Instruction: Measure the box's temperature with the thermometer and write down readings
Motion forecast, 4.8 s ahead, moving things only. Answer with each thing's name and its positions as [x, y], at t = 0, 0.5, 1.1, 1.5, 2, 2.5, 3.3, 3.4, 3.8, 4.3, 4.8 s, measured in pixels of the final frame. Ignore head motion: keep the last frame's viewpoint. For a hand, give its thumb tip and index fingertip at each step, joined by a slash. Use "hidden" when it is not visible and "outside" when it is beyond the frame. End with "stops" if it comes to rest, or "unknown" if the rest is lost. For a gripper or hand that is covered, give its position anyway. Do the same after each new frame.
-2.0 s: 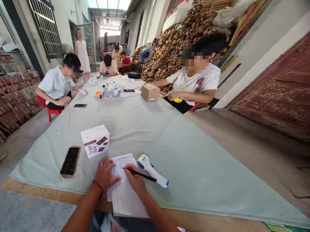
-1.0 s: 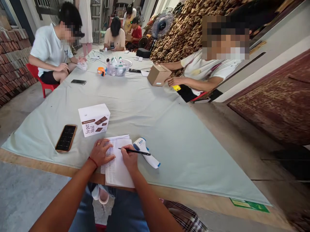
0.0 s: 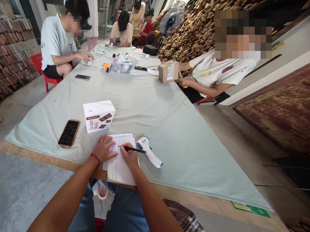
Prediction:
white Super Meal box: [99, 116] [99, 116] [99, 116] [99, 116] [99, 116] [99, 116] [97, 116] [97, 116] [99, 121] [103, 124] [103, 125]
white and blue infrared thermometer: [148, 151] [148, 151] [148, 151] [148, 151] [148, 151] [148, 151] [142, 145] [143, 145] [143, 139] [114, 128] [113, 128]
black pen: [133, 149] [133, 149] [133, 149] [133, 149] [134, 149] [136, 152] [120, 148] stops
left hand: [117, 154]/[115, 145] [117, 154]/[115, 145] [117, 154]/[115, 146] [117, 154]/[115, 145] [117, 154]/[115, 145] [117, 154]/[115, 145] [95, 127]/[82, 120] [97, 127]/[86, 118] [94, 129]/[90, 125] [96, 132]/[95, 128] [97, 132]/[94, 127]
right hand: [122, 146]/[121, 148] [122, 146]/[121, 148] [122, 147]/[122, 148] [123, 147]/[122, 148] [124, 147]/[123, 148] [129, 143]/[126, 141] [143, 151]/[146, 145] [144, 150]/[148, 146] [140, 144]/[140, 141] [109, 132]/[109, 139] [109, 133]/[109, 138]

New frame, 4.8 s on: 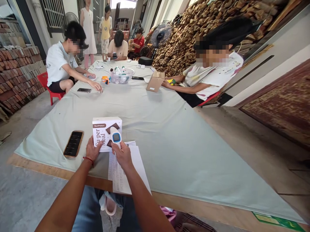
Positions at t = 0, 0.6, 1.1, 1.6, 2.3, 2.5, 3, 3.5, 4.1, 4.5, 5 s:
white and blue infrared thermometer: [116, 137] [116, 137] [116, 136] [116, 137] [130, 143] [145, 150] [148, 157] [144, 150] [149, 156] stops
black pen: [126, 157] [126, 157] [126, 157] [126, 157] [126, 157] [126, 157] [126, 157] [126, 157] [129, 164] [146, 164] [143, 161]
left hand: [101, 141]/[98, 137] [101, 141]/[98, 137] [101, 141]/[98, 137] [101, 141]/[97, 137] [103, 143]/[94, 134] [102, 141]/[95, 134] [120, 156]/[119, 153] [120, 158]/[120, 149] [118, 156]/[118, 149] [122, 165]/[122, 153] [123, 165]/[122, 153]
right hand: [112, 142]/[113, 147] [112, 142]/[113, 148] [111, 141]/[112, 147] [112, 141]/[113, 148] [124, 148]/[125, 154] [138, 154]/[139, 160] [143, 161]/[143, 155] [144, 156]/[148, 151] [129, 152]/[126, 146] [138, 154]/[134, 152] [130, 157]/[129, 156]

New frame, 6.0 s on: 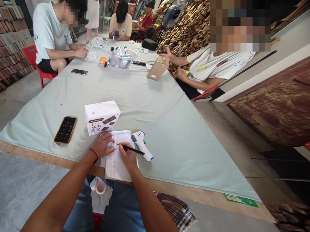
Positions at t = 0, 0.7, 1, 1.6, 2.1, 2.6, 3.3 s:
white and blue infrared thermometer: [141, 144] [141, 144] [141, 144] [141, 144] [141, 144] [141, 144] [136, 139]
black pen: [131, 149] [132, 149] [131, 149] [132, 149] [133, 148] [137, 152] [130, 147]
right hand: [120, 145]/[119, 145] [120, 145]/[119, 145] [121, 145]/[120, 145] [121, 145]/[120, 146] [122, 145]/[121, 145] [127, 141]/[122, 137] [137, 145]/[140, 139]

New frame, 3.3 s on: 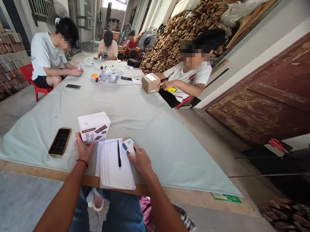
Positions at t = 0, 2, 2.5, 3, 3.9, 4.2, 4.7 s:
white Super Meal box: hidden [97, 131] [85, 125] stops
white and blue infrared thermometer: [130, 148] [106, 134] [125, 144] [139, 154] stops
black pen: [119, 153] [119, 153] [119, 153] [119, 153] [122, 154] [120, 155] [129, 158]
right hand: [131, 154]/[133, 147] [101, 139]/[102, 144] [122, 149]/[122, 145] [137, 157]/[135, 152] [120, 153]/[119, 148] [124, 153]/[120, 145] [119, 155]/[117, 153]

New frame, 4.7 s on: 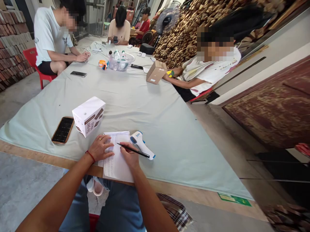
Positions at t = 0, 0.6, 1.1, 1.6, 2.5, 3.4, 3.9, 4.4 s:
white Super Meal box: [89, 116] [89, 116] [89, 116] [89, 116] [89, 116] [86, 114] [95, 120] [96, 119]
white and blue infrared thermometer: [141, 144] [141, 144] [141, 144] [141, 144] [141, 144] [137, 139] [126, 131] [105, 135]
black pen: [134, 150] [130, 149] [130, 148] [131, 149] [132, 148] [122, 154] stops
left hand: [114, 154]/[114, 146] [114, 155]/[114, 147] [114, 155]/[114, 147] [114, 155]/[114, 147] [114, 154]/[114, 147] [90, 129]/[73, 120] [86, 128]/[84, 123] [87, 128]/[86, 123]
right hand: [122, 147]/[120, 145] [119, 146]/[118, 146] [119, 147]/[118, 146] [120, 147]/[119, 146] [120, 146]/[119, 146] [138, 145]/[142, 140] [120, 136]/[118, 140] [100, 139]/[101, 144]

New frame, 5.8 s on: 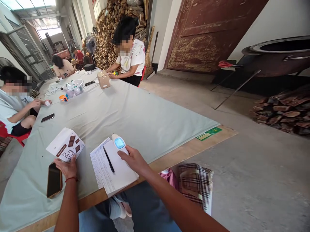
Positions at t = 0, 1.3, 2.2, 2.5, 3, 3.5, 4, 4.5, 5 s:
white Super Meal box: [66, 146] [68, 152] stops
black pen: [108, 159] [115, 159] [123, 157] [123, 158] [123, 158] [123, 157] [124, 156] [125, 162] [113, 164]
left hand: [75, 157]/[57, 158] [109, 176]/[106, 165] [112, 178]/[108, 167] unknown
right hand: [118, 151]/[119, 154] [112, 157]/[109, 153] [111, 163]/[113, 164] [111, 163]/[113, 164] [111, 163]/[113, 164] [112, 163]/[113, 164] [112, 162]/[114, 163] [114, 159]/[110, 159] [122, 148]/[122, 142]

